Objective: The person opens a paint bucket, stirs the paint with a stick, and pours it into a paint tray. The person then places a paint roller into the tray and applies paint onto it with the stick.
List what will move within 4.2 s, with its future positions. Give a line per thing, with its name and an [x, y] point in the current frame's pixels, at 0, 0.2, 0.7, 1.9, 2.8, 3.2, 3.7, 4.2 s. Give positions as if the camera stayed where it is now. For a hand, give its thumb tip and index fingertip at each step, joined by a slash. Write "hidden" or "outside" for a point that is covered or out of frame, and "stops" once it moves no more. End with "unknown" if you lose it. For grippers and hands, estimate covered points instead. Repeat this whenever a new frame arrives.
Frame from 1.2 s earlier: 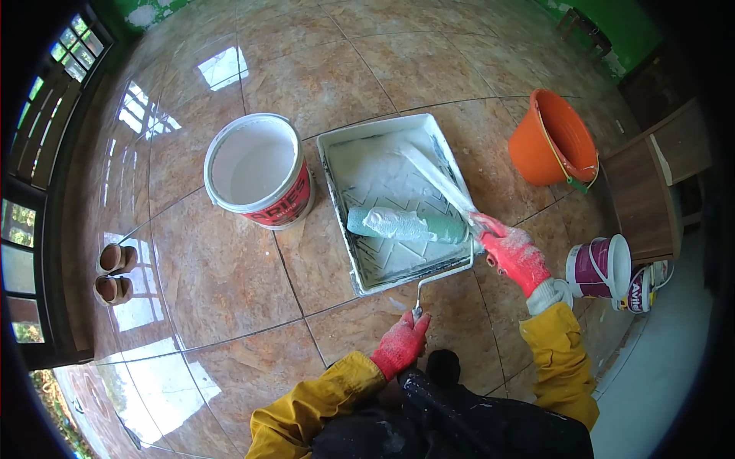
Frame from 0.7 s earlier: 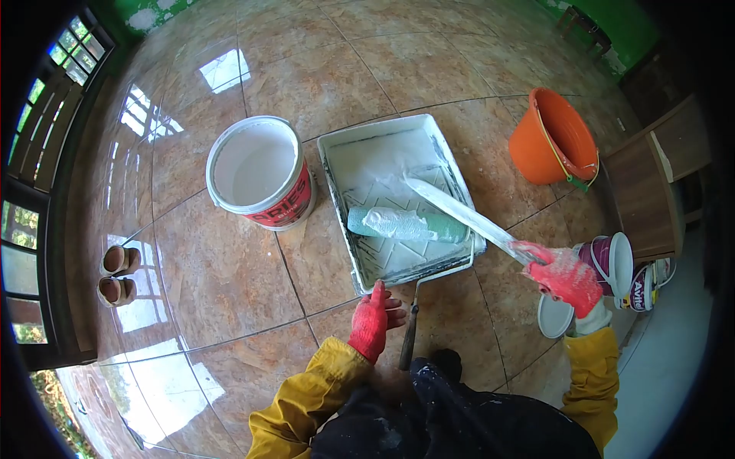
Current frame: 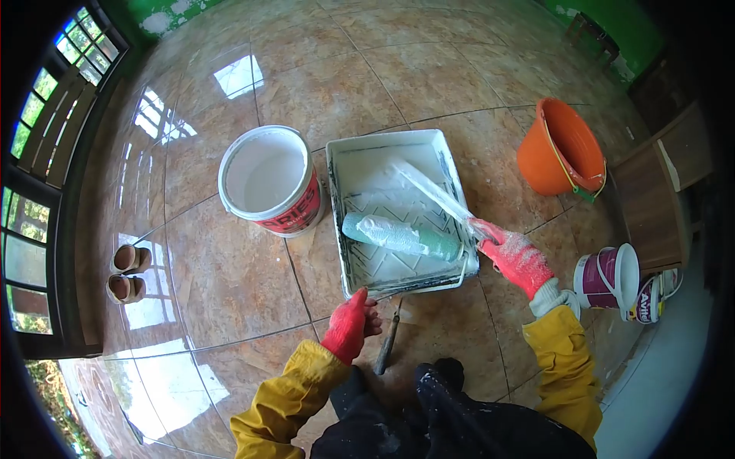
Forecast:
paint-covered stirring stick: [436, 193] [425, 200] [436, 206] [353, 164] [367, 191] [372, 175] [431, 155] [458, 187]
white paint bucket with red label: [271, 181] [271, 181] [269, 179] [296, 166] [299, 163] [287, 165] [276, 173] [272, 178]
left hand: [364, 289]/[371, 304] [290, 255]/[294, 260] [236, 189]/[230, 192] [256, 172]/[252, 175] [262, 162]/[256, 172] [250, 164]/[246, 180] [237, 176]/[235, 190] [232, 211]/[223, 215]
right hand: [483, 245]/[475, 224] [465, 245]/[457, 220] [509, 271]/[489, 258] [469, 192]/[439, 183] [427, 204]/[407, 197] [466, 221]/[446, 212] [537, 239]/[517, 227] [533, 244]/[514, 225]

